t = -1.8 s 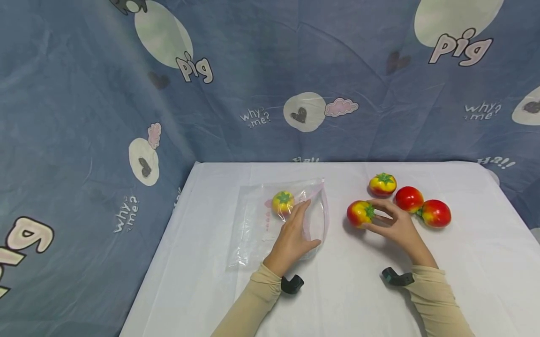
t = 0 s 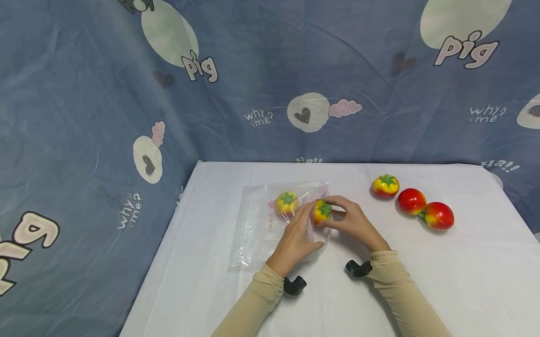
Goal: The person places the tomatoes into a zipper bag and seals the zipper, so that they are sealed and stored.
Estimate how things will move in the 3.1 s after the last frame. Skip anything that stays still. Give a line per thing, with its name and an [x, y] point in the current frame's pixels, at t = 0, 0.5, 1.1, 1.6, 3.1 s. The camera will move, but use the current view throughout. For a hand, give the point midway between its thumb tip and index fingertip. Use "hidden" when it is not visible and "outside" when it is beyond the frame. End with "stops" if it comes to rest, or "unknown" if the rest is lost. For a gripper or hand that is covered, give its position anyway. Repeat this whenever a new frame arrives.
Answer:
yellow-red tomato: [319, 213] [318, 213] [314, 213] [305, 210] [292, 207]
yellow-red tomato: [286, 204] [286, 204] [286, 204] [283, 203] [270, 201]
right hand: [313, 211] [312, 213] [309, 214] [303, 213] [294, 203]

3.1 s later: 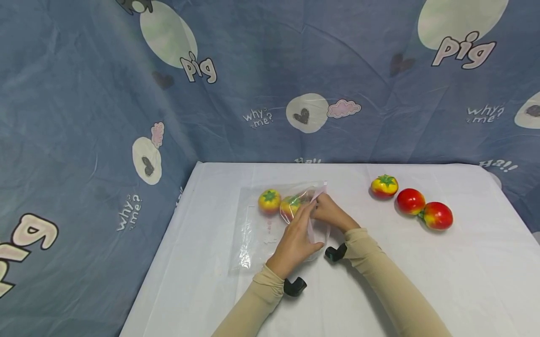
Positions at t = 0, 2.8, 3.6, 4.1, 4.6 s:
right hand: [293, 204] [293, 203] [310, 204] [333, 197] [356, 189]

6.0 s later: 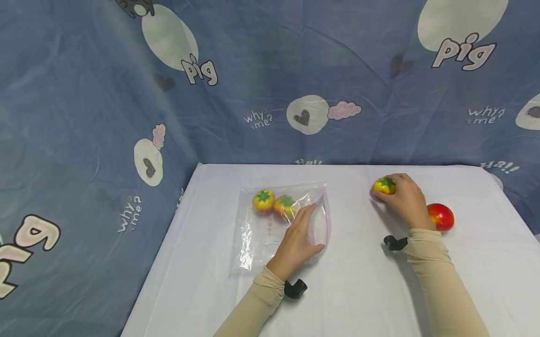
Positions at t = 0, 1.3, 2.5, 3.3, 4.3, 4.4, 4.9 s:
yellow-red tomato: [385, 188] [383, 189] [354, 200] [339, 207] [326, 215] [325, 216] [324, 220]
right hand: [371, 185] [370, 187] [346, 198] [332, 205] [317, 214] [316, 216] [315, 219]

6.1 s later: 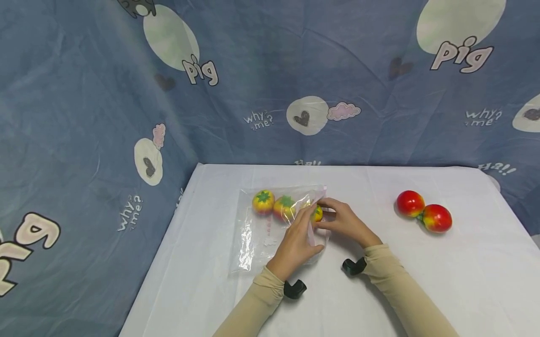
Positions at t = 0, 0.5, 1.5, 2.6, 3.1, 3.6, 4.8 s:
yellow-red tomato: [313, 213] [307, 211] [297, 206] [290, 203] stops
right hand: [305, 215] [303, 213] [301, 209] [292, 202] [291, 203] [291, 202] [308, 206]

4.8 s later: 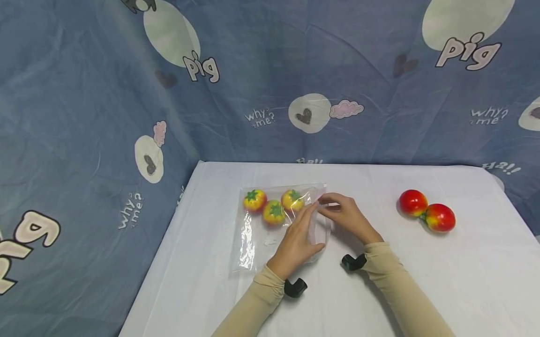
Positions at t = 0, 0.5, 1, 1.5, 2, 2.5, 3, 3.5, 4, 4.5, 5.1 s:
red tomato: [413, 203] [413, 203] [413, 203] [413, 203] [413, 202] [411, 202] [410, 202] [407, 202] [400, 201] [391, 202] [379, 203]
right hand: [310, 205] [334, 202] [357, 198] [383, 197] [398, 197] [400, 202] [399, 202] [396, 201] [390, 202] [383, 203] [372, 205]

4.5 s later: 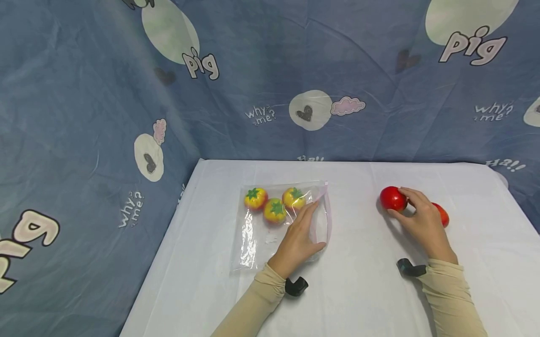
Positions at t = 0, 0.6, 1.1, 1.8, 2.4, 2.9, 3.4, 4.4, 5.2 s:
red tomato: [393, 199] [380, 201] [368, 205] [348, 211] [338, 215] [331, 216] [323, 218] [319, 221] [314, 220]
right hand: [385, 201] [373, 203] [362, 206] [343, 213] [333, 216] [325, 217] [316, 218] [316, 220] [309, 220]

